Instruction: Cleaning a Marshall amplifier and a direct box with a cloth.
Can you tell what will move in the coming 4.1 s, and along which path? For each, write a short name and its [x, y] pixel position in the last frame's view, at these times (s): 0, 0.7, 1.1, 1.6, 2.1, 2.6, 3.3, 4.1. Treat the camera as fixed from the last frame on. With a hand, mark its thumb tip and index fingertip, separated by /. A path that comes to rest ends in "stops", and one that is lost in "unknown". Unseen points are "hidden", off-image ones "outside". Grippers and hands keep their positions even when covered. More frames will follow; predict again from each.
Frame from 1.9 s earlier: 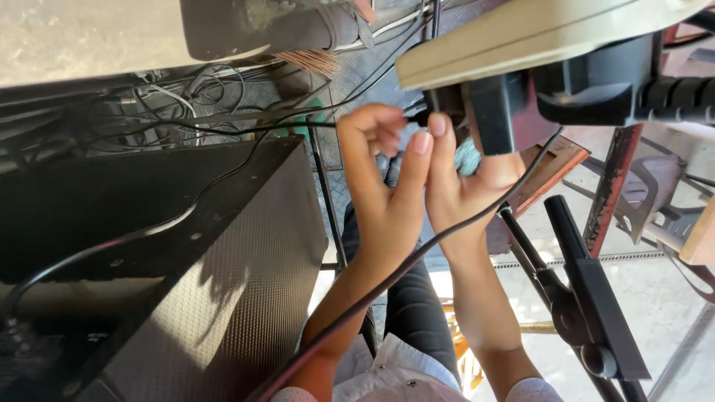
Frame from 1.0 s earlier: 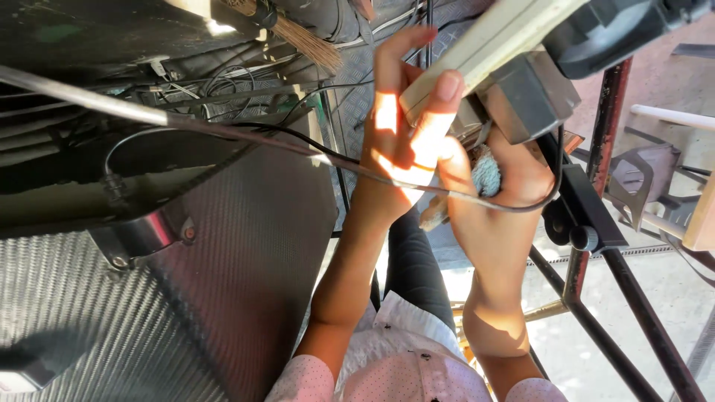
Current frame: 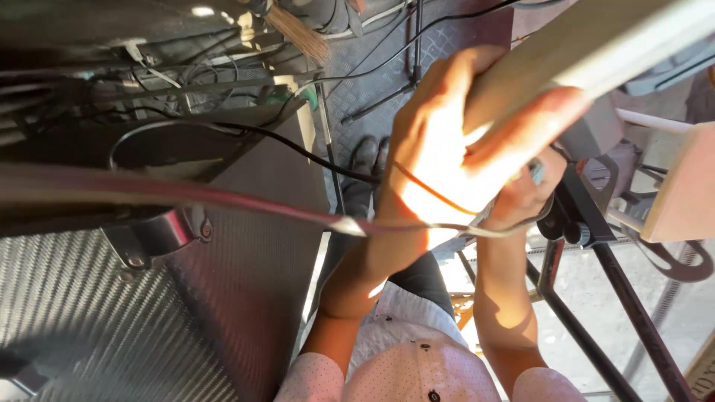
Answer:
white power strip with adapters: [587, 56] [560, 52] [570, 46] [603, 35] [553, 36] [492, 22] outside hidden
black power plug with cord: [489, 139] [499, 147] [504, 143] [513, 133] [500, 142] [507, 149] [478, 159] hidden
blue-grey cloth: [534, 172] [482, 196] [483, 191] [487, 195] [495, 200] [494, 200] [508, 198] [352, 347]
left hand: [537, 137]/[559, 107] [509, 126]/[525, 86] [502, 128]/[526, 87] [537, 136]/[561, 59] [494, 88]/[509, 85] [452, 65]/[472, 35] [406, 193]/[370, 156] [353, 386]/[302, 340]
right hand: [493, 165]/[488, 144] [499, 170]/[491, 151] [506, 159]/[493, 143] [495, 163]/[492, 158] [505, 162]/[502, 157] [490, 165]/[501, 146] [453, 186]/[462, 169] [323, 349]/[337, 330]

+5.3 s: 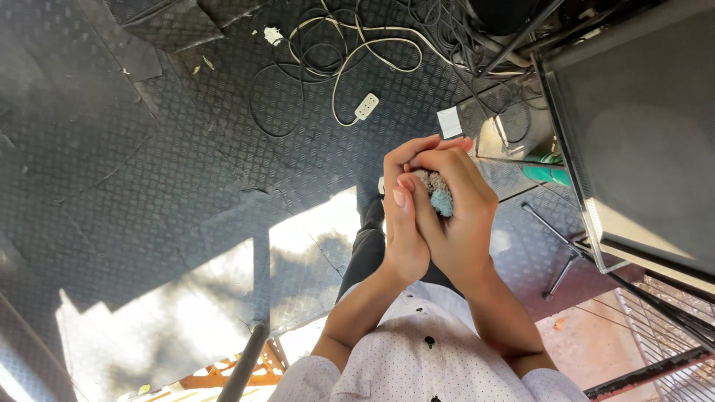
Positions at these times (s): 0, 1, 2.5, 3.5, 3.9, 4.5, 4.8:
blue-grey cloth: [436, 194] [523, 177] outside outside [645, 217] outside [691, 228]
black direct box: hidden hidden hidden outside outside [693, 204] [711, 181]
left hand: [400, 189]/[434, 146] [481, 157]/[496, 116] outside/[698, 276] [693, 275]/outside [639, 263]/[707, 161] [632, 263]/[688, 163] [612, 252]/[707, 119]
right hand: [410, 175]/[419, 165] [517, 148]/[518, 138] outside outside [635, 245]/[674, 217] [674, 216]/outside [679, 227]/outside

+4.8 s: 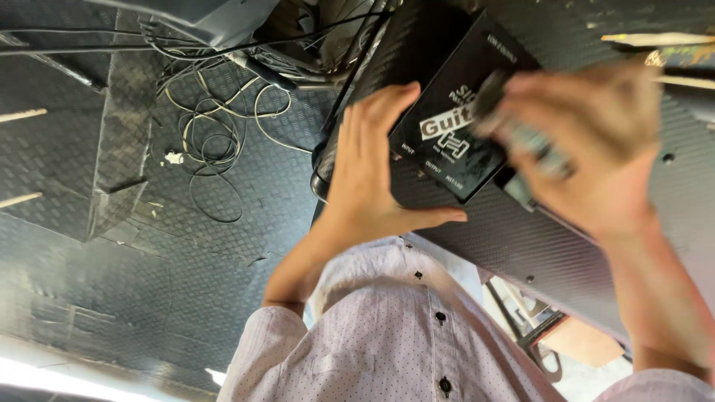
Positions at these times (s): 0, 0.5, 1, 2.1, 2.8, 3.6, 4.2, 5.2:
blue-grey cloth: [520, 134] [475, 162] [493, 163] [565, 130] [522, 127] [572, 144] [581, 153] [516, 221]
black direct box: [469, 112] [540, 110] [551, 125] [548, 127] [550, 135] [513, 124] [515, 127] [584, 151]
left hand: [461, 205]/[398, 90] [486, 182]/[561, 15] [485, 191]/[582, 7] [484, 181]/[562, 43] [475, 190]/[577, 23] [479, 192]/[555, 7] [462, 214]/[575, 108] [508, 236]/[646, 47]
right hand: [519, 133]/[516, 111] [480, 159]/[480, 129] [488, 187]/[497, 149] [532, 131]/[552, 103] [516, 118]/[549, 63] [518, 119]/[584, 126] [556, 124]/[609, 144] [494, 218]/[513, 191]

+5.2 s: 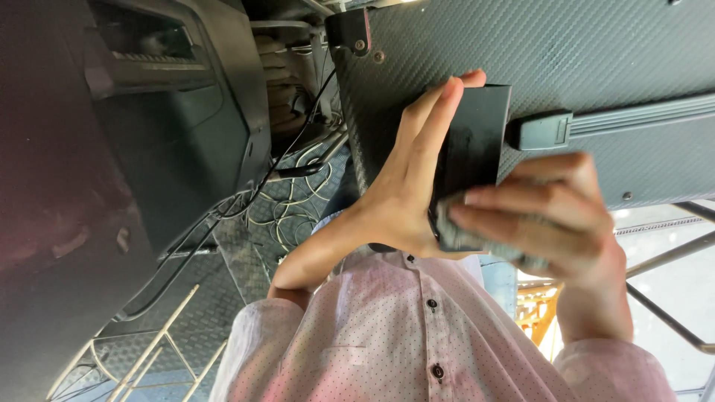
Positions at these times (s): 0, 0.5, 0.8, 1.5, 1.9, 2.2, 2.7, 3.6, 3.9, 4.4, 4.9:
blue-grey cloth: [480, 229] [512, 163] [482, 215] [461, 132] [392, 123] [391, 195] [397, 123] [381, 181] [429, 137] [450, 133] [435, 144]
black direct box: [469, 162] [491, 155] [480, 144] [383, 121] [369, 108] [388, 129] [362, 157] [386, 150] [385, 149] [392, 151] [397, 174]
left hand: [492, 239]/[438, 85] [515, 250]/[478, 71] [507, 239]/[446, 71] [412, 175]/[370, 109] [364, 155]/[305, 104] [393, 191]/[315, 95] [403, 218]/[308, 83] [406, 235]/[336, 88] [407, 213]/[344, 95] [405, 218]/[349, 98] [405, 236]/[381, 126]
right hand: [467, 234]/[456, 210] [479, 159]/[484, 120] [459, 205]/[456, 177] [429, 143]/[439, 117] [379, 131]/[369, 100] [396, 190]/[368, 170] [392, 120]/[377, 97] [391, 170]/[383, 146] [412, 172]/[401, 142] [442, 133]/[444, 103] [429, 123]/[426, 107]

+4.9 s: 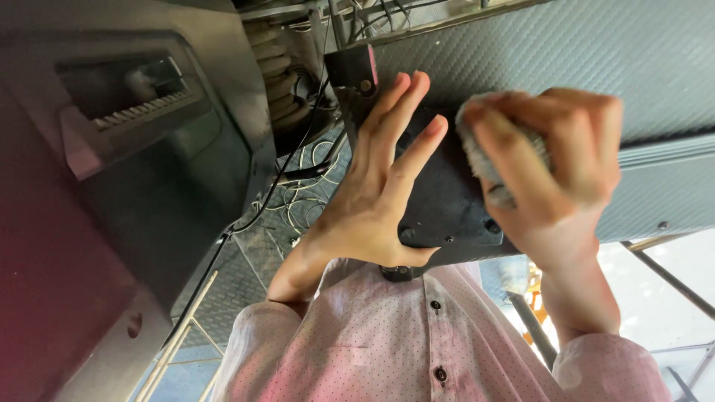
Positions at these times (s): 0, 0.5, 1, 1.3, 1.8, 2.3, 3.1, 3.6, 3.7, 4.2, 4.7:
blue-grey cloth: [492, 145] [433, 195] [439, 222] [429, 227] [472, 230] [444, 216] [505, 175] [482, 210] [508, 167] [498, 171] [496, 174]
black direct box: [449, 179] [473, 142] [459, 146] [466, 146] [435, 150] [416, 151] [423, 145] [432, 147] [430, 148] [426, 149] [423, 149]
left hand: [448, 242]/[437, 128] [457, 237]/[430, 115] [449, 196]/[391, 95] [451, 198]/[395, 106] [434, 231]/[452, 152] [457, 251]/[443, 134] [445, 215]/[425, 118] [443, 218]/[415, 121] [459, 204]/[423, 114] [455, 196]/[430, 106] [447, 174]/[427, 103]
right hand: [484, 121]/[485, 104] [428, 185]/[421, 176] [433, 244]/[418, 232] [413, 250]/[401, 238] [470, 256]/[454, 228] [440, 235]/[425, 207] [473, 182]/[464, 174] [440, 228]/[450, 216] [494, 165]/[510, 149] [472, 162]/[489, 143] [478, 170]/[498, 149]

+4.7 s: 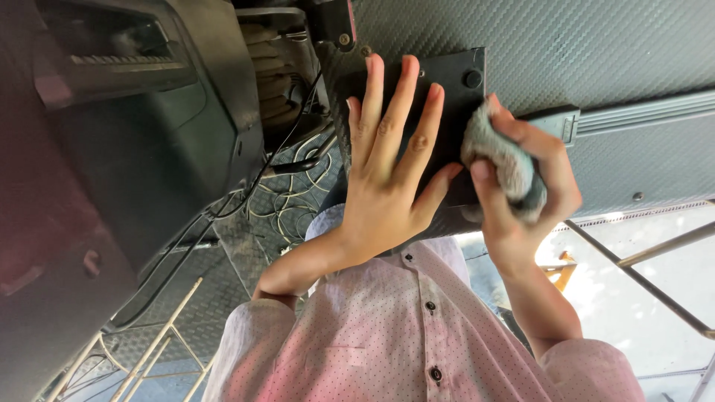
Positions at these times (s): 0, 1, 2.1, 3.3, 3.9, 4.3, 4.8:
blue-grey cloth: [503, 162] [514, 155] [453, 184] [440, 161] [445, 153] [431, 197] [473, 253]
black direct box: [430, 134] [457, 136] [417, 140] [419, 190] [418, 181] [414, 163] [435, 160]
left hand: [454, 161]/[435, 86] [441, 141]/[446, 87] [398, 159]/[376, 100] [452, 269]/[409, 123] [446, 238]/[376, 96] [446, 248]/[388, 91] [464, 236]/[394, 80]
right hand: [485, 158]/[505, 137] [505, 154]/[546, 78] [441, 198]/[478, 92] [425, 153]/[426, 110] [421, 128]/[417, 95] [411, 201]/[394, 169] [442, 263]/[442, 230]

